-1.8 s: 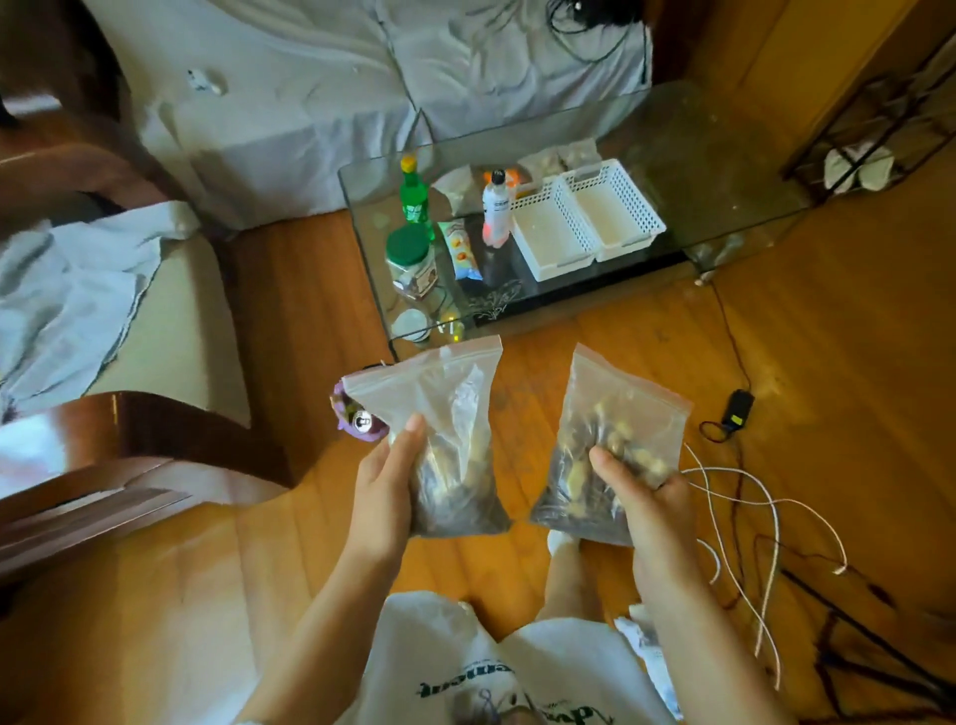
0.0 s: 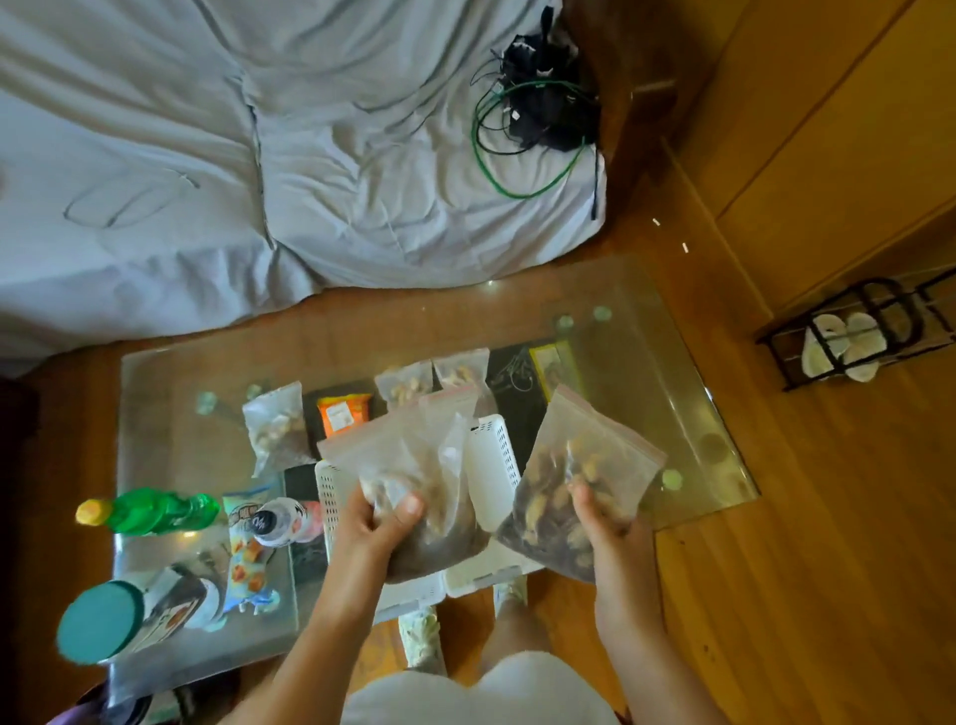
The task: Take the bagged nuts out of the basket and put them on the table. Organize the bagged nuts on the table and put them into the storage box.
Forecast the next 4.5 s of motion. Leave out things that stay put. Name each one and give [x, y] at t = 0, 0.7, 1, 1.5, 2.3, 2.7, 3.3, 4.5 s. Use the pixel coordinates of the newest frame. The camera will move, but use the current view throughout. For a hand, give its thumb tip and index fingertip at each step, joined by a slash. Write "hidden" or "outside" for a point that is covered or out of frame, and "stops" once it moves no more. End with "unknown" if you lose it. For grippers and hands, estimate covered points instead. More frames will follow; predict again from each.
clear zip bag of nuts: [418, 486] [457, 482] [449, 477] [462, 485] [458, 477] [456, 460] [462, 442] [454, 440]
clear zip bag of nuts: [575, 486] [499, 483] [497, 483] [492, 482] [490, 481] [487, 481] [445, 479] [455, 477]
left hand: [433, 503]/[421, 479] [458, 494]/[443, 486] [442, 485]/[440, 486] [472, 509]/[460, 509] [469, 494]/[464, 496] [447, 475]/[446, 485] [440, 434]/[443, 425] [391, 388]/[400, 361]
right hand: [576, 488]/[588, 475] [506, 488]/[514, 482] [503, 476]/[511, 469] [494, 498]/[499, 490] [491, 488]/[496, 487] [492, 484]/[497, 488] [458, 466]/[457, 473] [457, 366]/[449, 348]

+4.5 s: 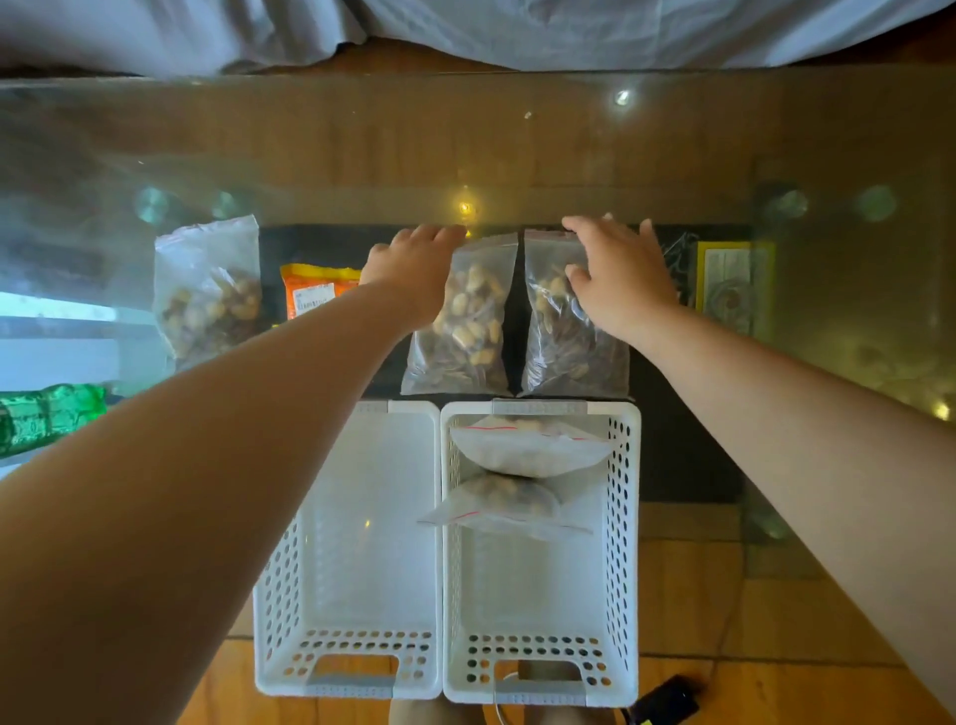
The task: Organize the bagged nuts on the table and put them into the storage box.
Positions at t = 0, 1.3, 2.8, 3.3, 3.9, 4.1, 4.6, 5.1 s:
clear zip bag of nuts: [466, 317] [481, 304] [512, 684] [518, 621] [528, 582] [513, 579] [512, 587] [491, 575]
clear zip bag of nuts: [569, 321] [630, 289] outside [494, 689] [497, 660] [482, 676] [457, 663] [469, 640]
left hand: [426, 278]/[457, 221] [470, 263]/[457, 275] outside/[484, 707] [520, 618]/[534, 601] [492, 584]/[515, 565] [479, 558]/[482, 543] [464, 562]/[468, 549] [85, 582]/[93, 510]
right hand: [571, 264]/[565, 218] [702, 263]/[687, 259] outside outside [520, 696]/[500, 653] [507, 698]/[485, 655] outside/[448, 687] [471, 648]/[434, 568]

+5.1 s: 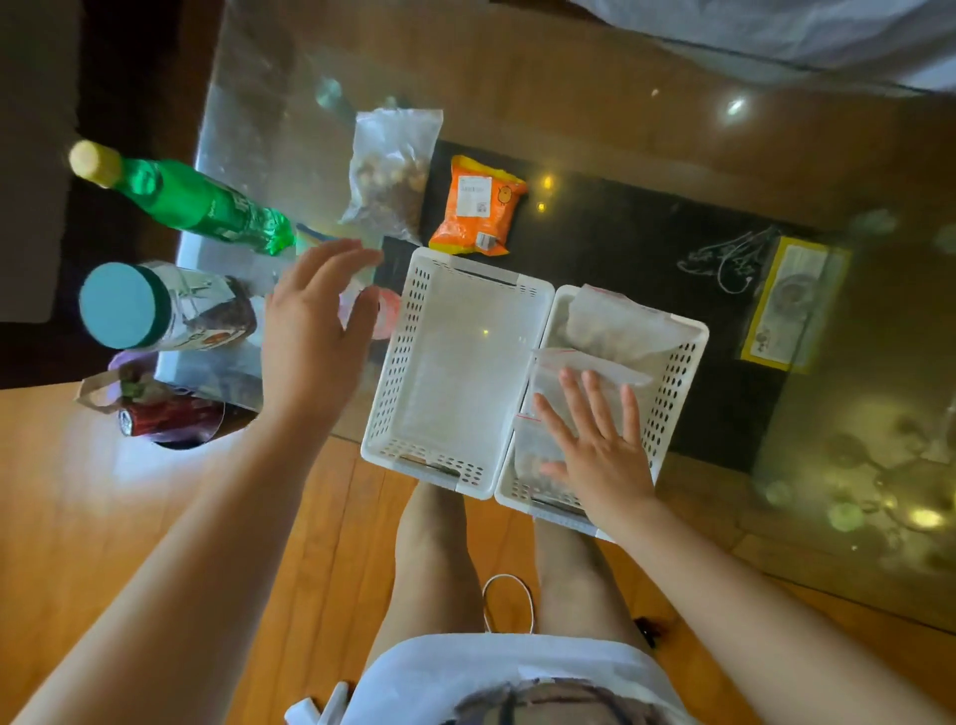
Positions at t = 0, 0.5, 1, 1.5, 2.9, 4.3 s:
clear zip bag of nuts: [391, 172] [391, 172] [405, 187] [359, 161] [758, 463] [715, 478]
pink drink bottle with black cap: [366, 309] [345, 285] [329, 266] hidden [345, 306] [345, 306]
left hand: [366, 289]/[374, 252] [354, 254]/[369, 275] [341, 259]/[365, 284] [344, 259]/[366, 282] [624, 468]/[639, 432] [614, 472]/[634, 432]
right hand: [537, 459]/[533, 389] [403, 209]/[410, 189] [399, 116]/[415, 98] [355, 146]/[361, 155] [819, 474]/[808, 472] [720, 494]/[728, 500]

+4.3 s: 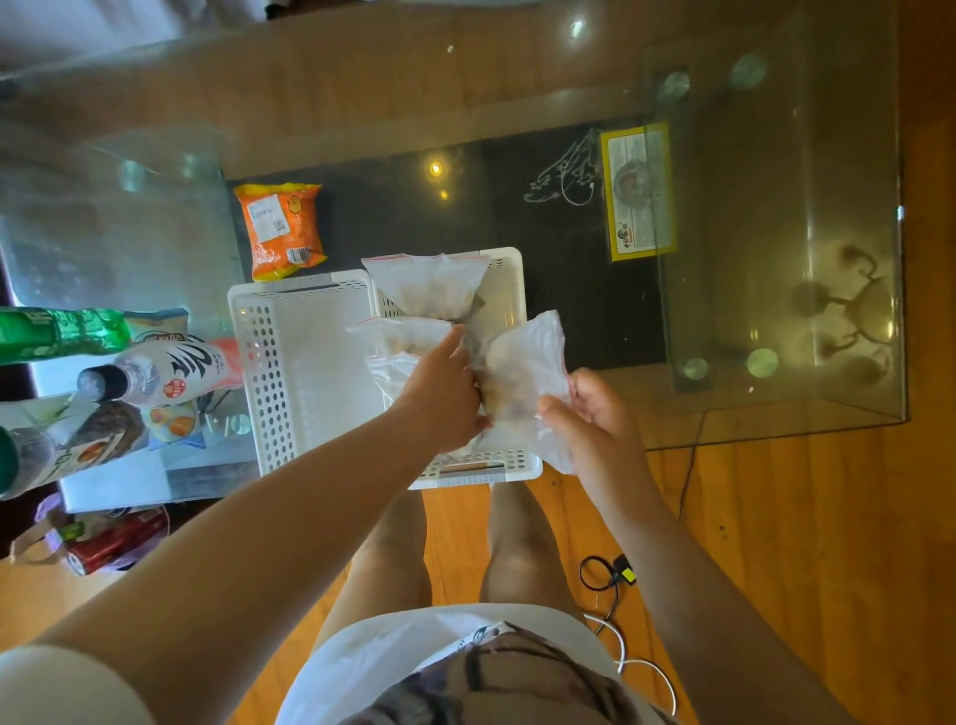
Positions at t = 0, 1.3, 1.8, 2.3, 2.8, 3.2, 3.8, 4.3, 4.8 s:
clear zip bag of nuts: [394, 374] [394, 374] [416, 390] [395, 397] stops
orange snack packet: [281, 229] [281, 229] [281, 229] [281, 229] [276, 228] [302, 229] [276, 243] [307, 373] [335, 384]
light blue snack packet: [167, 386] [167, 386] [167, 386] [167, 386] [170, 372] [183, 367] [105, 413] [179, 426] [290, 380]
left hand: [481, 417]/[494, 372] [363, 397]/[360, 354] [370, 381]/[368, 382] [229, 432]/[236, 421] [162, 397]/[148, 387] [185, 386]/[171, 378] [134, 444]/[110, 427] [201, 477]/[175, 434] [301, 404]/[275, 390]
right hand: [534, 398]/[535, 401] [535, 411]/[517, 387] [455, 380]/[461, 371] [381, 371]/[370, 360] [272, 240]/[294, 211] [285, 256]/[326, 210] [259, 285]/[295, 243] [281, 409]/[324, 374] [328, 416]/[357, 382]

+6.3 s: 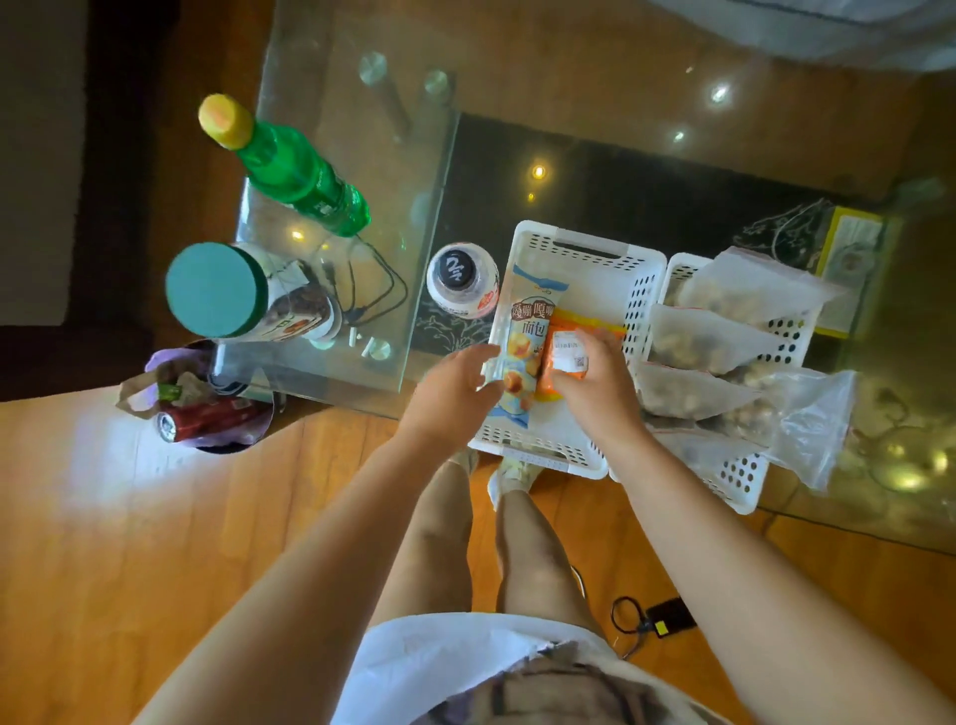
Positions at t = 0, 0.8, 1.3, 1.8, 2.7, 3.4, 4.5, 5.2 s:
light blue snack packet: [524, 344] [495, 376] stops
pink drink bottle with black cap: [463, 280] [453, 277] [450, 255] [453, 262] stops
clear jar with green lid: [249, 294] [255, 298] [384, 351] [409, 364] [405, 366] [405, 366] [403, 339] [409, 340]
green bottle with yellow cap: [291, 170] [291, 170] [291, 170] [291, 170] [371, 229] [392, 252] [382, 251] [382, 251]
left hand: [495, 379]/[498, 341] [233, 291]/[228, 285] [380, 341]/[367, 311] [403, 331]/[371, 307] [401, 248]/[393, 204] [395, 294]/[409, 220] [412, 345]/[405, 307] [415, 345]/[405, 305]
right hand: [548, 367]/[568, 326] [461, 286]/[444, 254] [468, 267]/[447, 225] [465, 274]/[446, 228] [451, 274]/[448, 228] [448, 280]/[456, 234] [451, 279]/[447, 236] [453, 279]/[447, 231]

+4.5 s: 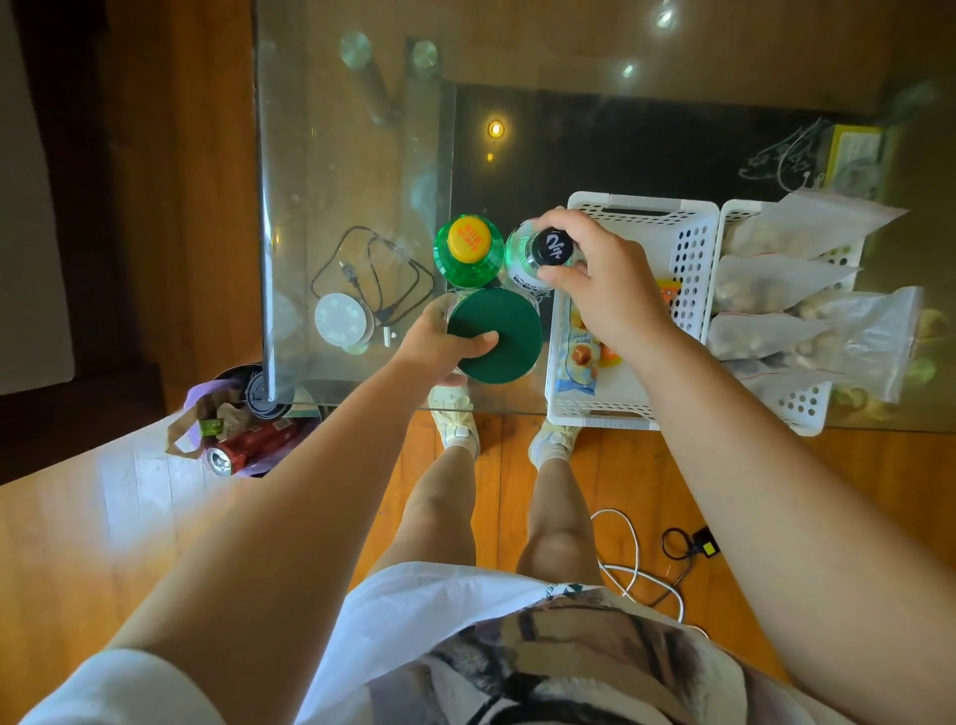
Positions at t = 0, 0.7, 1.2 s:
left hand: [492, 337]/[468, 300] [495, 337]/[468, 298] [481, 327]/[438, 299]
right hand: [545, 267]/[532, 223] [545, 266]/[531, 219] [550, 306]/[568, 240]

